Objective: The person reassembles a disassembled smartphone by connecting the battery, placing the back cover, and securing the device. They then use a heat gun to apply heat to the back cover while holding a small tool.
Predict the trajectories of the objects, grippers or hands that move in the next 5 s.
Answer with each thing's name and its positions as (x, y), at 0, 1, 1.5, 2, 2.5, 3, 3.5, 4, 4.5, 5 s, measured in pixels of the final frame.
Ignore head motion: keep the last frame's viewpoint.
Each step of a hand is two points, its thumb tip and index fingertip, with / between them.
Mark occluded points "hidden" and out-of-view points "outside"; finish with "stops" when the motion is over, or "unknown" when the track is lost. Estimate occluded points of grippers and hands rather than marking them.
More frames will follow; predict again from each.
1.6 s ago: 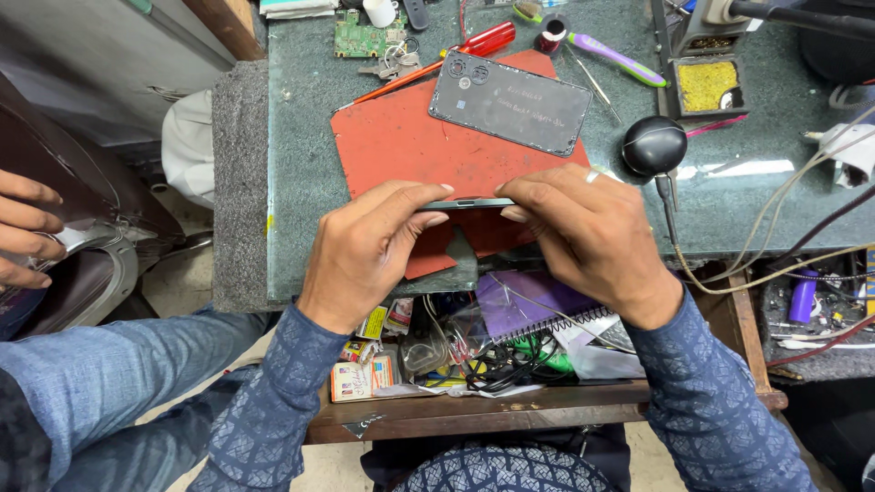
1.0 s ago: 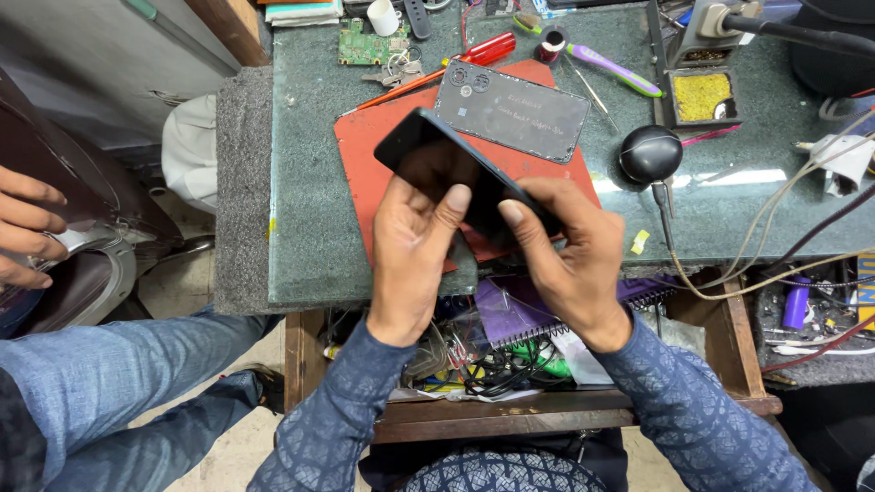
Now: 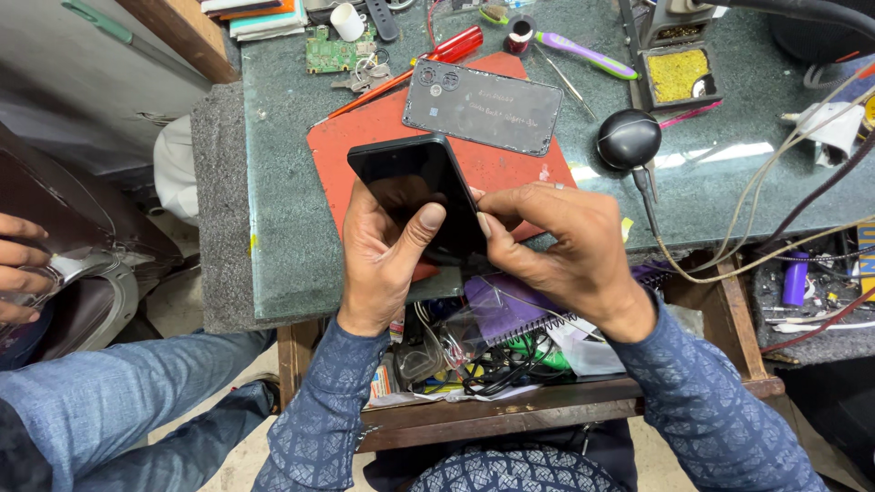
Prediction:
black smartphone: (421, 198) (410, 215) (431, 203) (444, 214) (476, 203) (500, 189) (509, 235) (455, 206) (440, 239) (465, 216)
left hand: (437, 209)/(418, 171) (408, 220)/(415, 198) (422, 210)/(392, 171) (430, 221)/(443, 201) (445, 216)/(454, 191) (465, 195)/(479, 175) (480, 240)/(497, 214) (415, 216)/(401, 201) (414, 253)/(419, 230) (422, 234)/(418, 211)
right hand: (482, 226)/(487, 206) (456, 246)/(459, 213) (519, 214)/(485, 182) (515, 216)/(472, 191) (540, 197)/(533, 179) (536, 201)/(542, 166) (533, 224)/(526, 199) (502, 209)/(489, 175) (489, 237)/(445, 215) (506, 217)/(504, 166)

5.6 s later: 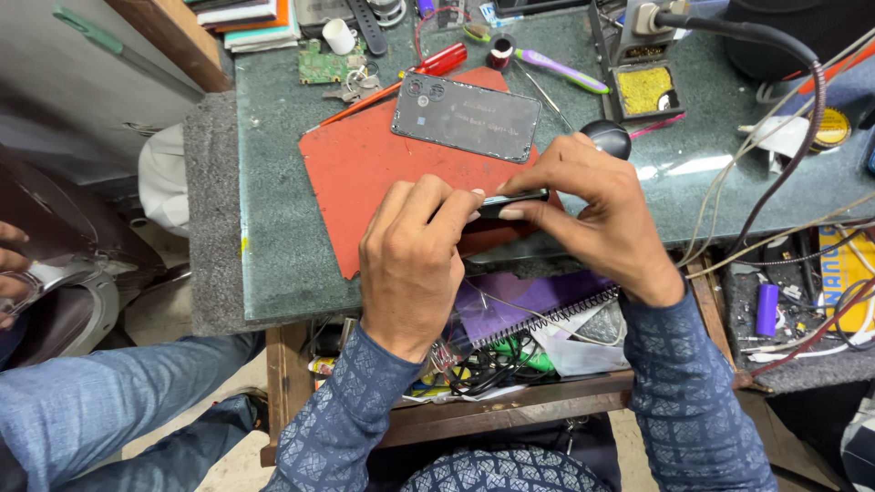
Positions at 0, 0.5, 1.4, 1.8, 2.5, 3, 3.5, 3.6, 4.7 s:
black smartphone: (492, 208) (497, 211) (394, 193) (327, 168) (362, 194) (358, 200) (372, 202) (370, 212) (382, 227)
phone back cover: (465, 118) (465, 118) (465, 118) (460, 111) (364, 192) (360, 194) hidden hidden hidden
left hand: (465, 212)/(474, 195) (458, 229)/(475, 203) (355, 211)/(354, 187) (277, 164)/(364, 127) (304, 177)/(392, 154) (309, 179)/(404, 171) (360, 201)/(355, 144) (353, 202)/(347, 144) (368, 198)/(396, 168)
right hand: (511, 213)/(512, 189) (539, 207)/(548, 190) (526, 185)/(541, 124) (493, 153)/(514, 73) (383, 281)/(339, 224) (364, 307)/(341, 231) (423, 252)/(425, 212) (422, 252)/(425, 217) outside

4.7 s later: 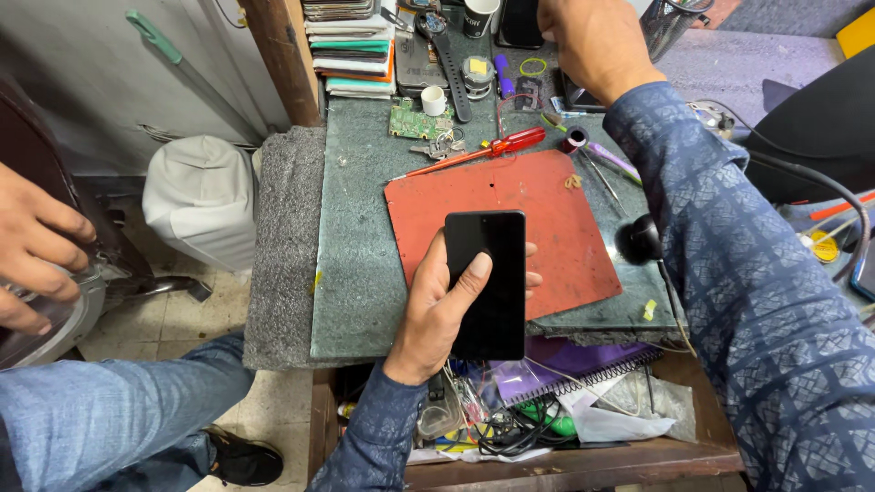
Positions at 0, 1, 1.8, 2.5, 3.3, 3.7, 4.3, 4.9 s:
black smartphone: (485, 284) (516, 302) (515, 309) (526, 347) (588, 433) (582, 430) (630, 489) (515, 361)
yellow-green rubber band: (533, 66) (544, 73) (531, 288) (526, 337) (600, 426) (653, 433) (727, 407) (450, 336)
left hand: (484, 258)/(499, 232) (515, 286)/(506, 230) (508, 291)/(496, 238) (496, 324)/(465, 271) (542, 434)/(544, 397) (499, 435)/(543, 414) (533, 486)/(577, 477) (438, 397)/(407, 348)
right hand: (552, 40)/(548, 35) (554, 71)/(552, 40) (590, 384)/(576, 359) (562, 425)/(606, 371) (654, 457)/(683, 432) outside/(805, 446) (846, 400)/(866, 364) outside/(607, 481)

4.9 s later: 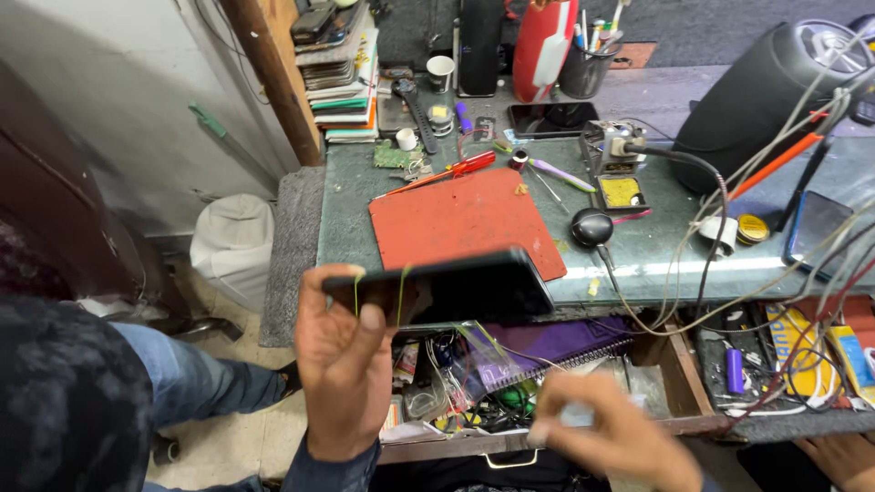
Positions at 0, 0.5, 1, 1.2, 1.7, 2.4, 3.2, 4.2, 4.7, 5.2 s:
black smartphone: (437, 290) (479, 339) (467, 359) (463, 344) (458, 337) (478, 353) (527, 108) (480, 31) (481, 53) (481, 53)
yellow-green rubber band: (403, 291) (498, 346) (471, 357) (466, 344) (461, 337) (480, 347) (523, 102) (475, 26) (481, 52) (481, 52)
left hand: (381, 315)/(358, 282) (414, 349)/(428, 316) (424, 354)/(411, 331) (421, 350)/(406, 331) (416, 348)/(399, 331) (449, 342)/(436, 316) (442, 203)/(436, 194) (459, 228)/(455, 220) stops
right hand: (547, 434)/(556, 425) (634, 415)/(606, 319) (565, 424)/(553, 360) (569, 427)/(577, 360) (538, 420)/(544, 375) (485, 386)/(514, 301) (491, 138)/(554, 64) (462, 51)/(513, 1) (512, 57)/(553, 9) (513, 25)/outside

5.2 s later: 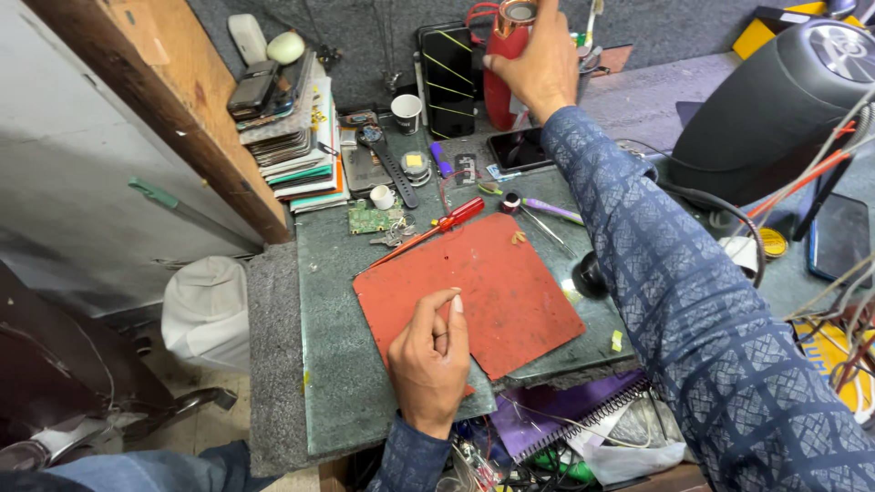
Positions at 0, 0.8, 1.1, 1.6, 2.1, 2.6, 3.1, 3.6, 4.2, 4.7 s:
red portable speaker: (510, 68) (446, 299) (428, 299) (414, 320) (413, 318) (420, 314) (425, 315) (403, 300) (426, 323) (445, 339)
thin metal pry tool: (543, 227) (543, 227) (543, 227) (543, 227) (543, 227) (543, 227) (543, 227) (543, 227) (566, 245) (592, 266)
left hand: (455, 305)/(453, 296) (382, 312)/(415, 269) (373, 313)/(398, 279) (356, 319)/(386, 281) (363, 318)/(393, 278) (370, 309)/(398, 276) (381, 308)/(401, 276) (416, 313)/(387, 267) (453, 363)/(398, 283) (470, 374)/(417, 289)
right hand: (481, 54)/outside (497, 353)/(541, 283) (502, 344)/(528, 285) (494, 368)/(518, 326) (496, 367)/(514, 332) (493, 366)/(511, 326) (488, 369)/(512, 331) (535, 295)/(543, 277) (561, 228)/(562, 214) (573, 270)/(572, 265)

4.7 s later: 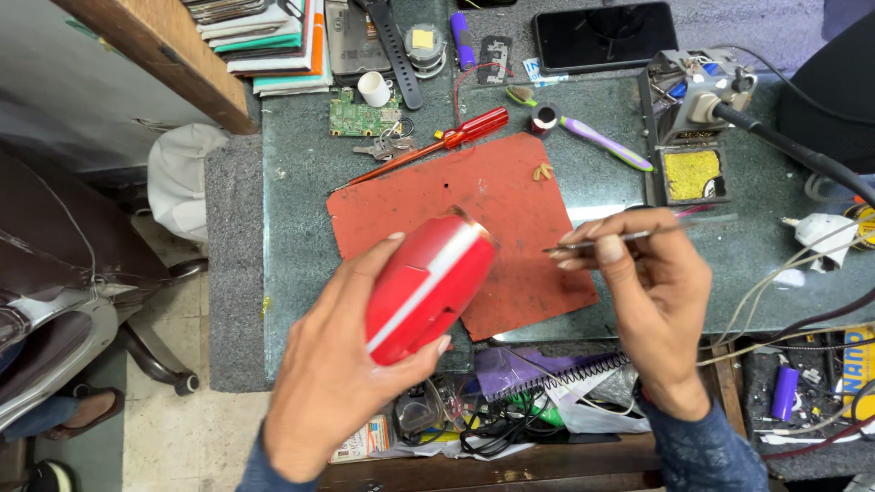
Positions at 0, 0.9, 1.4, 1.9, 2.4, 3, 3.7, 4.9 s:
red portable speaker: (427, 287) (422, 282) (442, 291) (445, 295) (445, 299) stops
thin metal pry tool: (629, 236) (563, 247) (598, 283) (597, 279) (578, 283) (562, 276) (540, 284) (535, 289)
left hand: (443, 349)/(394, 235) (444, 337)/(366, 237) (456, 349)/(404, 252) (459, 348)/(403, 253) (458, 355)/(400, 256) (460, 357)/(403, 253) (461, 358)/(402, 256) (467, 357)/(400, 260)
right hand: (602, 240)/(603, 232) (564, 269)/(557, 251) (562, 277)/(557, 268) (580, 279)/(604, 268) (573, 285)/(595, 276) (572, 279)/(584, 270) (551, 287)/(561, 288) (531, 308)/(520, 299)

